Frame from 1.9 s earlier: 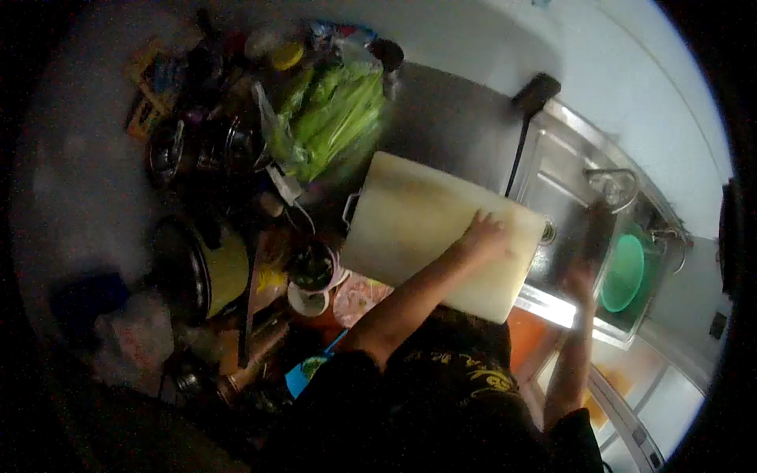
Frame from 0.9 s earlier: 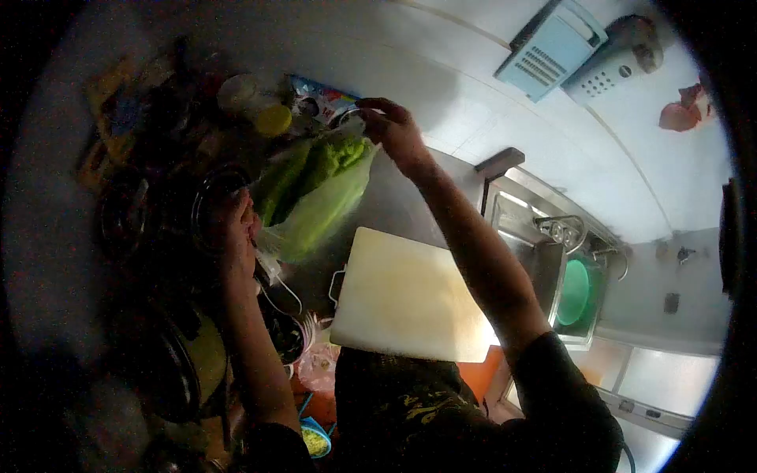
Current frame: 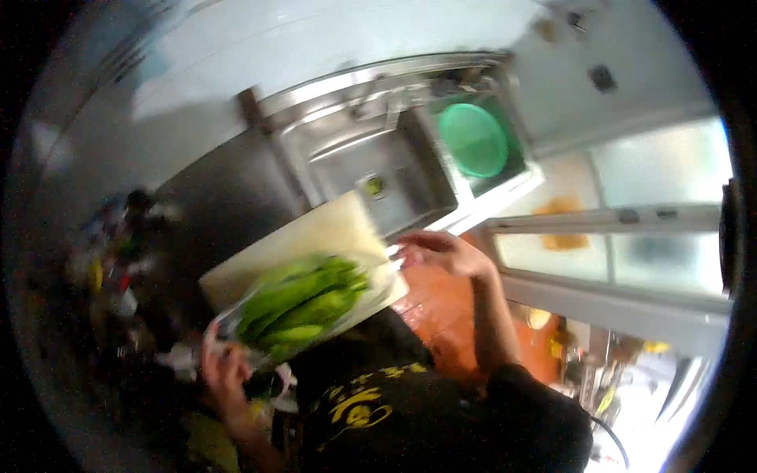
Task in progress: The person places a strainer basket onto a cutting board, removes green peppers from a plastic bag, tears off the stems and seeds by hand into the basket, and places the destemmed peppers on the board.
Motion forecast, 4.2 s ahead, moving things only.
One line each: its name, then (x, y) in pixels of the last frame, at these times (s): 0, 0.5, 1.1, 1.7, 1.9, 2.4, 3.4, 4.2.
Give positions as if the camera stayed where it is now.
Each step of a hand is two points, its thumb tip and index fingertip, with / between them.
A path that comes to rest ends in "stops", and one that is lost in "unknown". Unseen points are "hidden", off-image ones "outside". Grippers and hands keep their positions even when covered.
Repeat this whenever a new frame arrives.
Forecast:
clear plastic bag of green peppers: (302, 305) (310, 287) (307, 288) (281, 305) (251, 327) (208, 339) (225, 179) (221, 183)
green plastic strainer basket: (473, 140) (475, 140) (480, 146) (450, 205) (355, 199) (311, 183) (433, 235) (512, 153)
left hand: (235, 349)/(218, 323) (231, 346)/(208, 339) (256, 328)/(240, 324) (183, 381)/(194, 373) (204, 400)/(207, 388) (189, 388)/(174, 349) (169, 212)/(166, 175) (177, 218)/(168, 197)
right hand: (413, 253)/(398, 241) (472, 182)/(481, 176) (493, 167)/(491, 172) (491, 245)/(486, 245) (411, 232)/(406, 235) (370, 211)/(368, 213) (484, 273)/(481, 268) (534, 207)/(551, 189)

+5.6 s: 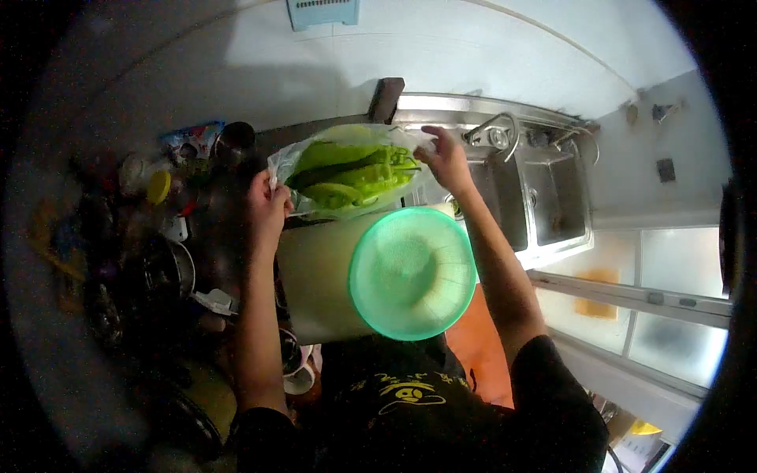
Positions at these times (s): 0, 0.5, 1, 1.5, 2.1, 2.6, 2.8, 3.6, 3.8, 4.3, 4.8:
long green pepper: hidden hidden (256, 167) (407, 326) (394, 345) (398, 349) (397, 345) (424, 339) (417, 337) (364, 288) (425, 275)
left hand: (285, 188)/(277, 170) (339, 162)/(345, 139) (253, 172)/(232, 154) (378, 350)/(382, 292) (418, 332)/(420, 316) (419, 340)/(419, 325) (416, 332)/(418, 316) (420, 337)/(420, 326) (417, 335)/(413, 324) (372, 289)/(361, 280) (423, 252)/(418, 236)
right hand: (418, 153)/(424, 133) (448, 145)/(456, 133) (479, 206)/(483, 184) (447, 291)/(436, 278) (442, 335)/(438, 328) (442, 342)/(439, 334) (435, 335)/(434, 328) (433, 340)/(424, 341) (430, 334)/(428, 345) (437, 286)/(436, 276) (433, 315)/(438, 279)

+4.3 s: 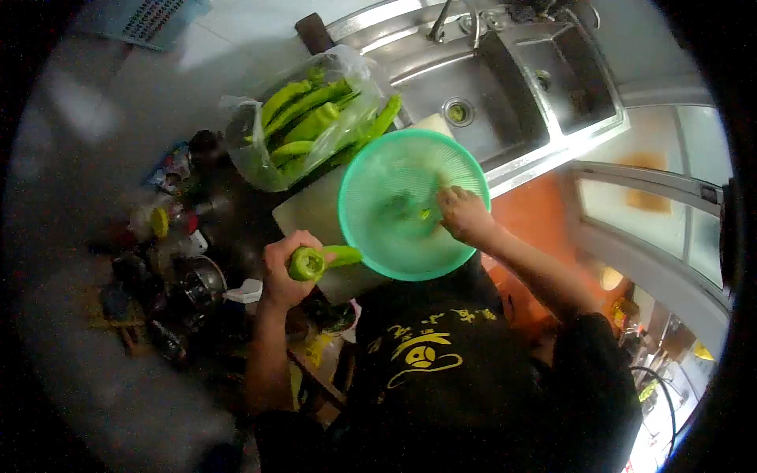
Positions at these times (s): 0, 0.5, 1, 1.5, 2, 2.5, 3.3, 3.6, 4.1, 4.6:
long green pepper: (322, 259) (400, 220) (447, 247) (454, 250) (453, 250) (435, 235) (434, 245) (435, 246) (437, 221) (446, 197)
left hand: (333, 256)/(315, 252) (382, 197)/(375, 178) (409, 239)/(408, 221) (416, 250)/(411, 237) (418, 246)/(412, 234) (443, 269)/(442, 251) (404, 239)/(406, 226) (406, 247)/(409, 232) (415, 224)/(409, 219) (379, 221)/(375, 219)
right hand: (442, 218)/(438, 206) (425, 261)/(421, 217) (483, 263)/(470, 238) (486, 269)/(473, 242) (476, 271)/(467, 244) (459, 269)/(450, 241) (467, 268)/(455, 243) (469, 264)/(458, 239) (472, 239)/(466, 222) (477, 223)/(473, 203)

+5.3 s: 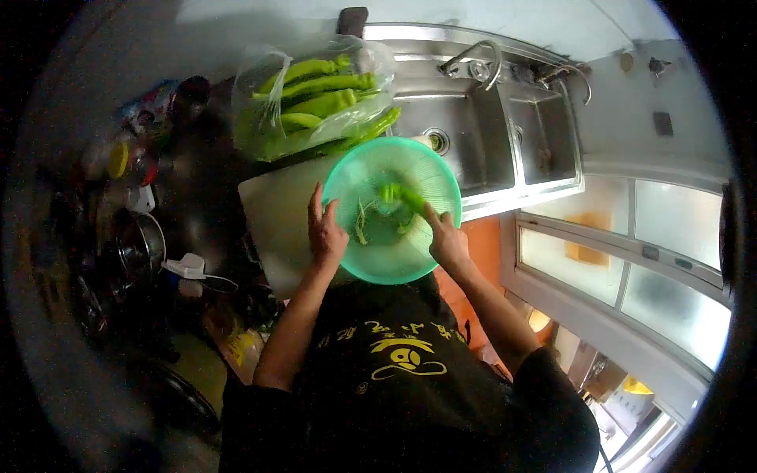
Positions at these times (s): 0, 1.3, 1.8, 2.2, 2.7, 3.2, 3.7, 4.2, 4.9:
clear plastic bag of green peppers: (311, 101) (311, 101) (311, 101) (311, 101) (311, 101) (311, 101) (324, 111) (315, 113) (315, 113)
long green pepper: (409, 197) (370, 193) (239, 211) (221, 226) stops
long green pepper: hidden hidden hidden hidden hidden (321, 114) (296, 111) (419, 183) (354, 273)
left hand: (331, 222)/(336, 203) (390, 235)/(371, 200) (262, 234)/(237, 220) (208, 264)/(190, 247) (205, 244)/(193, 236) (343, 114)/(342, 97) (325, 92)/(321, 68) (453, 200)/(454, 191) (399, 268)/(396, 264)
right hand: (438, 235)/(429, 204) (446, 201)/(428, 202) (451, 222)/(446, 214) (444, 232)/(442, 225) (436, 229)/(435, 224) (438, 232)/(439, 223) (466, 183)/(466, 170) (499, 215)/(484, 221) (422, 281)/(419, 275)

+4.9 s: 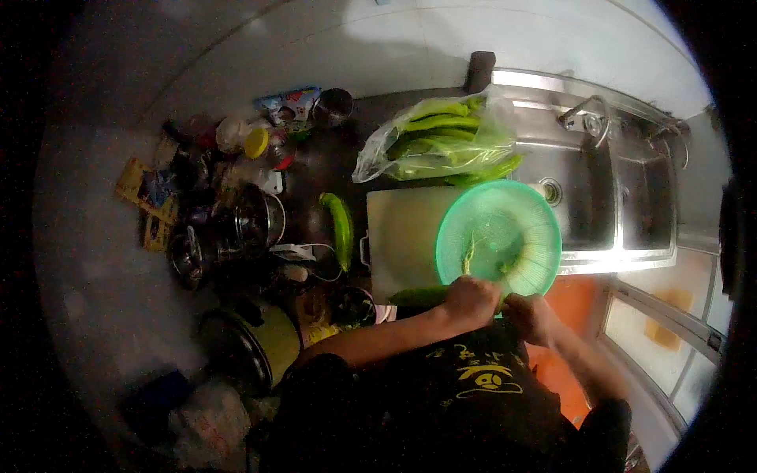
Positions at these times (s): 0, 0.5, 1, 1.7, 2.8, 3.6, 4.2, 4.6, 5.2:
long green pepper: (450, 296) (425, 253) (442, 263) (340, 229) (336, 239) stops
long green pepper: (490, 173) (490, 173) (490, 173) (493, 174) (474, 282) (469, 290) (417, 253) (352, 218) (347, 234)
left hand: (490, 301)/(489, 297) (465, 248)/(467, 242) (492, 256)/(492, 249) (356, 216)/(341, 204) (496, 293)/(499, 275) (492, 292)/(495, 283) (450, 234)/(448, 219) (363, 207)/(348, 195) (403, 169)/(397, 152)
right hand: (507, 319)/(506, 313) (529, 270)/(529, 269) (523, 274)/(527, 259) (525, 166)/(523, 151) (531, 304)/(535, 296) (514, 308)/(509, 299) (527, 270)/(531, 251) (482, 198)/(476, 180) (415, 138)/(413, 129)

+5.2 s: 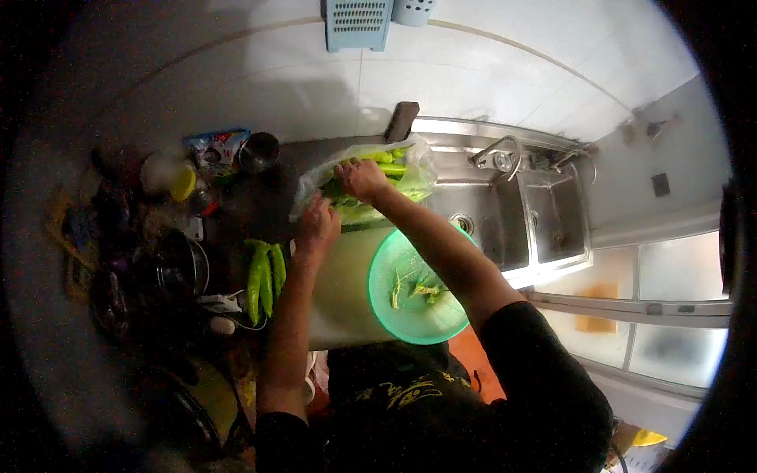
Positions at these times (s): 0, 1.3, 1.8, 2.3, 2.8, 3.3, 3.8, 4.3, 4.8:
clear plastic bag of green peppers: (369, 181) (345, 188) stops
long green pepper: (352, 181) (399, 275) (385, 310) (342, 293) (282, 297) (263, 287) stops
long green pepper: hidden hidden hidden hidden (335, 184) (341, 173) (362, 254) (394, 307) (382, 314)
left hand: (331, 211)/(324, 195) (407, 288)/(414, 256) (409, 308)/(408, 297) (369, 283)/(368, 275) (301, 275)/(288, 267) (289, 270)/(281, 266) (381, 257)/(390, 225) (410, 308)/(410, 302) (418, 318)/(415, 318)
right hand: (341, 182)/(338, 173) (440, 283)/(442, 277) (431, 314)/(428, 310) (439, 294)/(437, 288) (434, 299)/(433, 282) (354, 180)/(351, 171) (388, 275)/(387, 250) (439, 320)/(435, 321) (440, 329)/(438, 327)

